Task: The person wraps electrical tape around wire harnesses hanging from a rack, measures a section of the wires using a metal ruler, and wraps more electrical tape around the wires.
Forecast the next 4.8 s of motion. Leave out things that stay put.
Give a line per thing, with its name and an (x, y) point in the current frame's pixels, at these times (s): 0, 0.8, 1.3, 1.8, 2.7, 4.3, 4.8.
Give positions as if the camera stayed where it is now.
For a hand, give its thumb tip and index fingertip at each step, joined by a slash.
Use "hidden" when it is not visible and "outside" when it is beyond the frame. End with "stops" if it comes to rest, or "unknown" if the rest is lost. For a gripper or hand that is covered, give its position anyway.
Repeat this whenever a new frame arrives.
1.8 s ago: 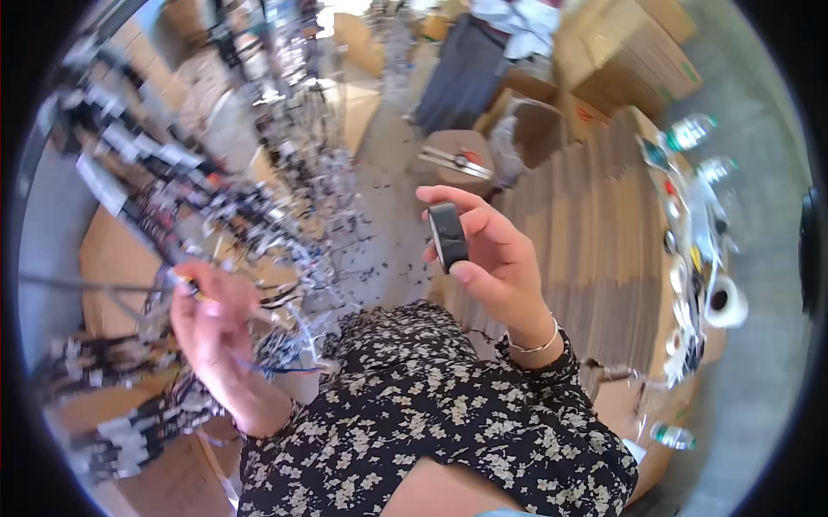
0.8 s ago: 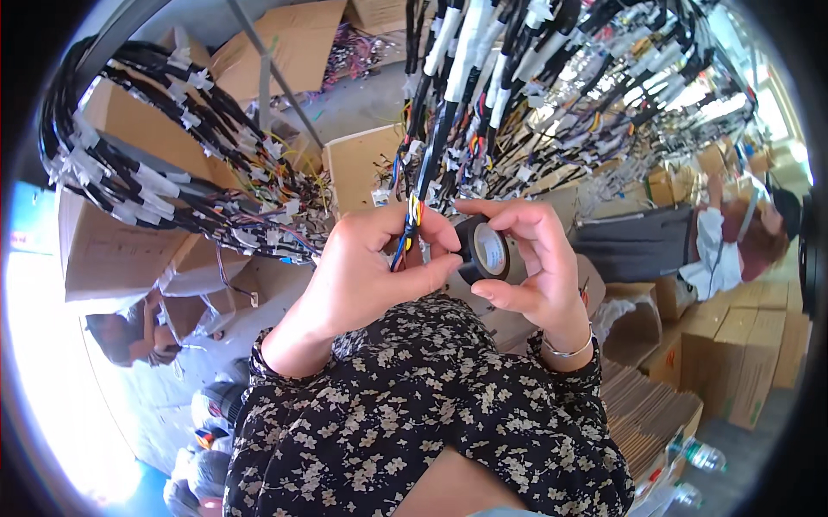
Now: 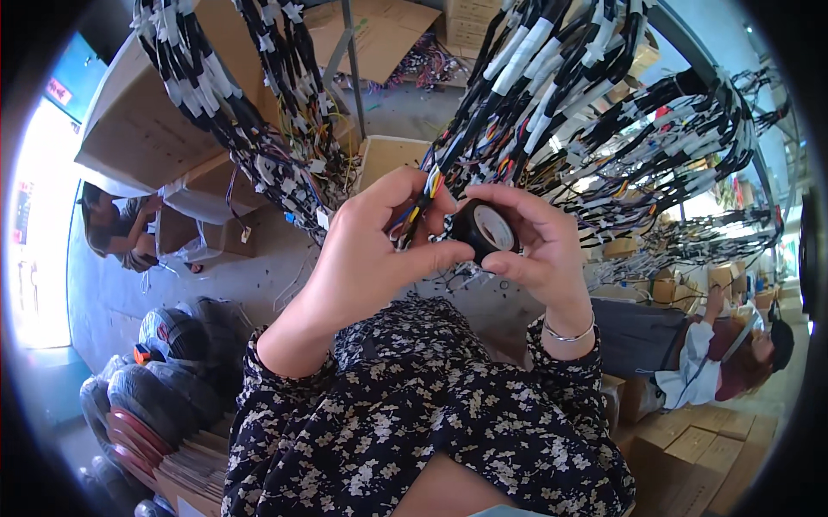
black electrical tape roll: (485, 231) (482, 195) (435, 155) (436, 152) (485, 184) (450, 167) (510, 180)
black wire harness with colored wires: (432, 184) (411, 170) (420, 170) (424, 174) (440, 156) (488, 153) (489, 184)
left hand: (456, 250)/(444, 209) (421, 200)/(409, 171) (399, 196)/(387, 170) (415, 205)/(405, 149) (422, 180)/(422, 170) (467, 193)/(457, 193) (462, 171)/(478, 239)
right hand: (479, 264)/(478, 190) (471, 230)/(459, 167) (444, 187)/(413, 117) (457, 182)/(411, 113) (487, 206)/(460, 157) (536, 219)/(501, 170) (493, 189)/(467, 151)

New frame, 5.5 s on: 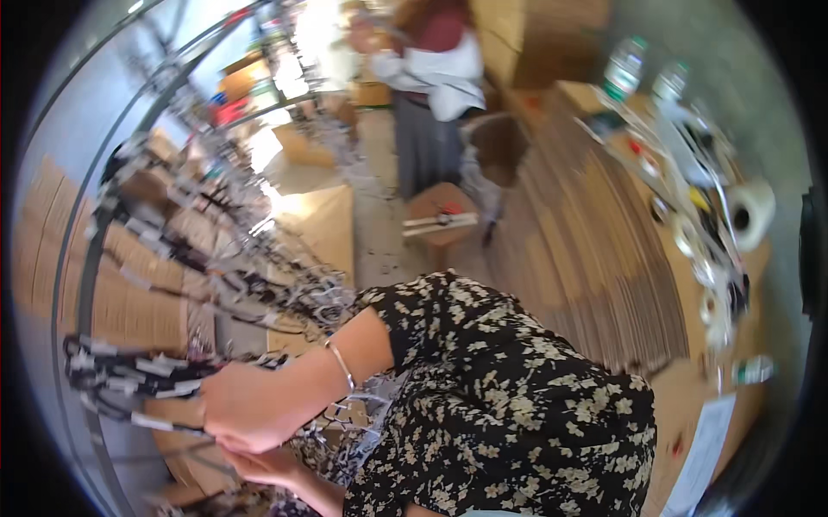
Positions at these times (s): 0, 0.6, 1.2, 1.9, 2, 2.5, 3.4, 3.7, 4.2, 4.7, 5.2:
white tape roll: (686, 237) (686, 237) (621, 295) (390, 414) (347, 455) (335, 403) (270, 343) (288, 342) (323, 337) (290, 464) (297, 479)
black wire harness with colored wires: (181, 428) (224, 441) (240, 422) (289, 412) (299, 414) (297, 446) (298, 449) (292, 452) (288, 459) stops
left hand: (226, 445)/(222, 429) (242, 455)/(233, 432) (262, 448)/(251, 428) (311, 430)/(300, 424) (320, 434)/(310, 429) (317, 453)/(299, 446) (321, 453)/(300, 458) (313, 452)/(305, 455) (305, 459)/(302, 466) (328, 466)/(293, 472) (317, 484)/(292, 495)
right hand: (238, 440)/(239, 428) (632, 180)/(640, 165) (676, 244)/(682, 241) (428, 400)/(394, 374) (392, 445)/(360, 425) (339, 324)/(305, 409) (240, 275)/(284, 345) (282, 275)/(310, 350) (357, 354)/(326, 359) (334, 468)/(311, 457) (321, 468)/(306, 465)

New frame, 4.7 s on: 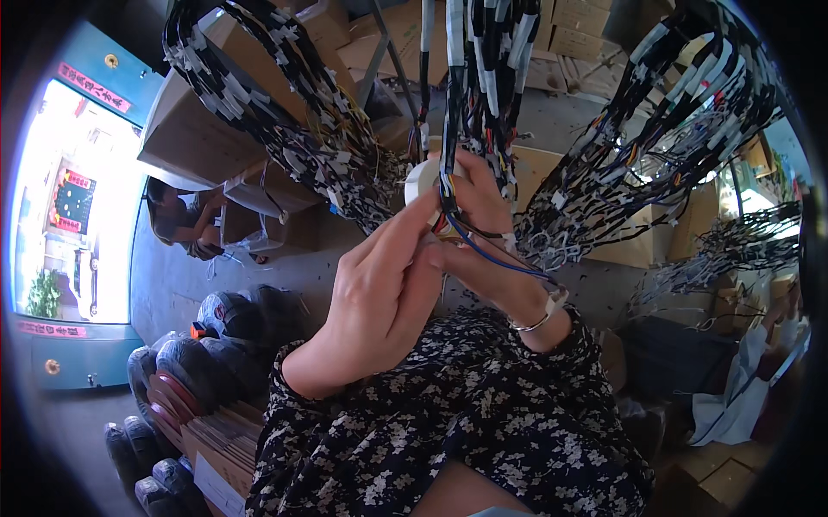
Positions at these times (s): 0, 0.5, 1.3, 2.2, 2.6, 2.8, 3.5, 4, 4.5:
white tape roll: (428, 185) (425, 202) (419, 219) (479, 276) (488, 278) (490, 264) (496, 268) (492, 287) (505, 311)
black wire harness with colored wires: (446, 191) (444, 194) (436, 196) (464, 202) (473, 203) (470, 198) (466, 196) (463, 199) (472, 202)
left hand: (436, 255)/(429, 201) (403, 226)/(385, 185) (409, 230)/(405, 221) (442, 257)/(447, 233) (448, 247)/(458, 232) (447, 241)/(453, 224) (437, 232)/(448, 226) (426, 241)/(447, 222) (440, 258)/(445, 232)
right hand: (415, 238)/(432, 211) (426, 235)/(430, 212) (422, 278)/(414, 189) (456, 251)/(446, 217) (471, 247)/(459, 217) (474, 229)/(462, 210) (469, 218)/(461, 224) (487, 227)/(458, 224) (489, 241)/(457, 235)

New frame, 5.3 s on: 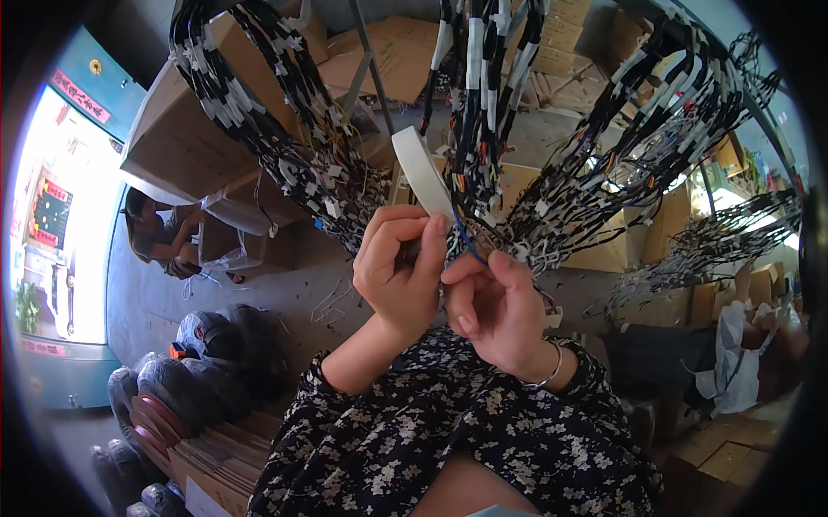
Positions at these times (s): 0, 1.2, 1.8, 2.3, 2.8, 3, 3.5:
white tape roll: (423, 178) (488, 182) (462, 160) (503, 205) (523, 220) (510, 222) (491, 216)
black wire harness with colored wires: (462, 226) (517, 203) (508, 191) (496, 184) (511, 191) (500, 187) (476, 182)
left hand: (436, 218)/(426, 225) (497, 196)/(500, 193) (486, 184)/(473, 176) (480, 178)/(482, 194) (496, 228)/(493, 200) (484, 221)/(483, 197) (468, 209)/(464, 193)
right hand: (506, 241)/(447, 281) (543, 245)/(542, 288) (542, 236)/(526, 280) (512, 245)/(482, 279) (546, 259)/(506, 295) (544, 260)/(514, 279) (509, 309)/(502, 297)

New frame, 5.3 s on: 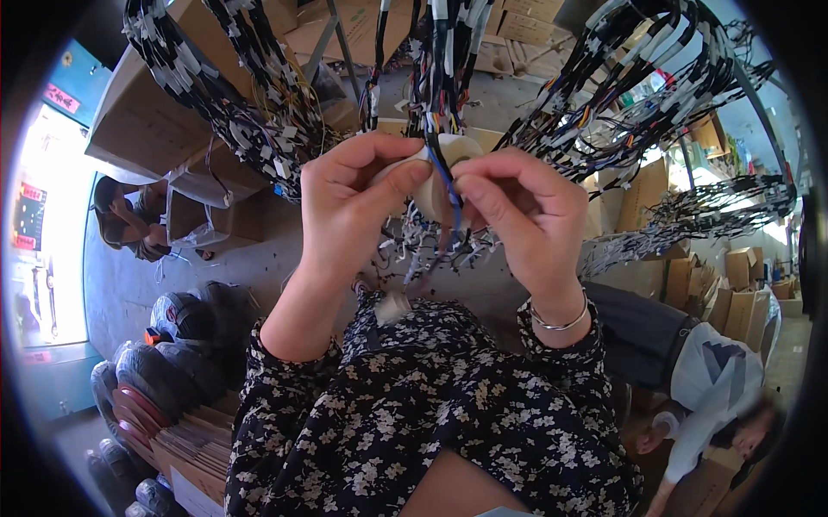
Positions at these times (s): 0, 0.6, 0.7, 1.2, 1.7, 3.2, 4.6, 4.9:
white tape roll: (449, 178) (437, 206) (438, 207) (444, 194) (458, 178) hidden hidden hidden
black wire harness with colored wires: (433, 145) (400, 137) (403, 138) (414, 134) (448, 130) (455, 122) (444, 108) (440, 103)
left hand: (420, 164)/(417, 148) (385, 161)/(394, 153) (382, 160)/(392, 154) (402, 154)/(408, 149) (422, 159)/(429, 138) (459, 128)/(462, 124) (448, 122)/(443, 117) (443, 114)/(434, 107)
right hand: (467, 178)/(469, 169) (427, 224)/(455, 167) (439, 215)/(479, 133) (427, 218)/(438, 130) (439, 189)/(448, 149) (459, 151)/(437, 131) (447, 141)/(437, 131) (444, 133)/(446, 120)

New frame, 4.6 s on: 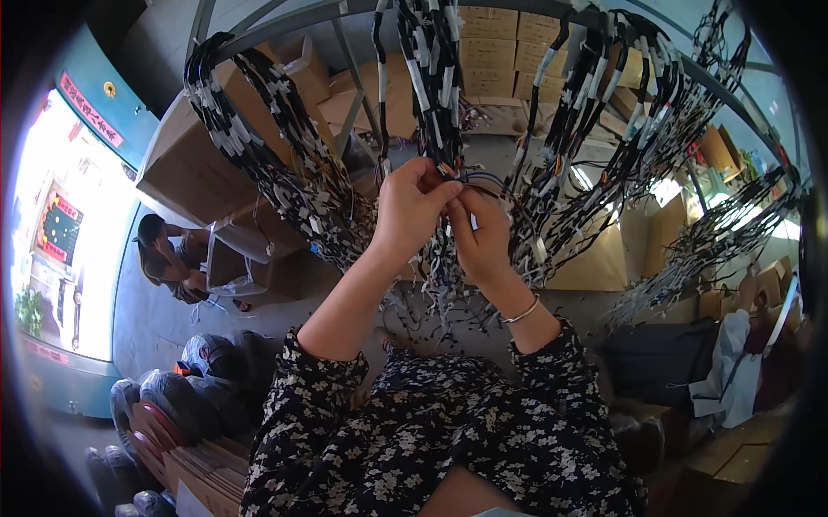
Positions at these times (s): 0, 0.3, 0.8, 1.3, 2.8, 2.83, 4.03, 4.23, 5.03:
white tape roll: hidden hidden (465, 335) (499, 284) (542, 320) (542, 321) hidden hidden (485, 319)
black wire harness with colored wires: (448, 173) (445, 169) (439, 176) (435, 189) (398, 199) (400, 198) (414, 197) (401, 198) (423, 200)
left hand: (452, 185)/(447, 181) (448, 179)/(441, 173) (435, 181)/(432, 187) (436, 216)/(443, 197) (389, 207)/(396, 201) (388, 207)/(396, 201) (418, 206)/(416, 202) (407, 213)/(402, 198) (418, 212)/(413, 203)
right hand: (449, 201)/(442, 193) (448, 195)/(449, 183) (444, 333)/(438, 329) (496, 268)/(483, 232) (553, 305)/(499, 317) (558, 306)/(501, 319) (443, 349)/(444, 304) (441, 353)/(439, 305) (473, 329)/(466, 296)

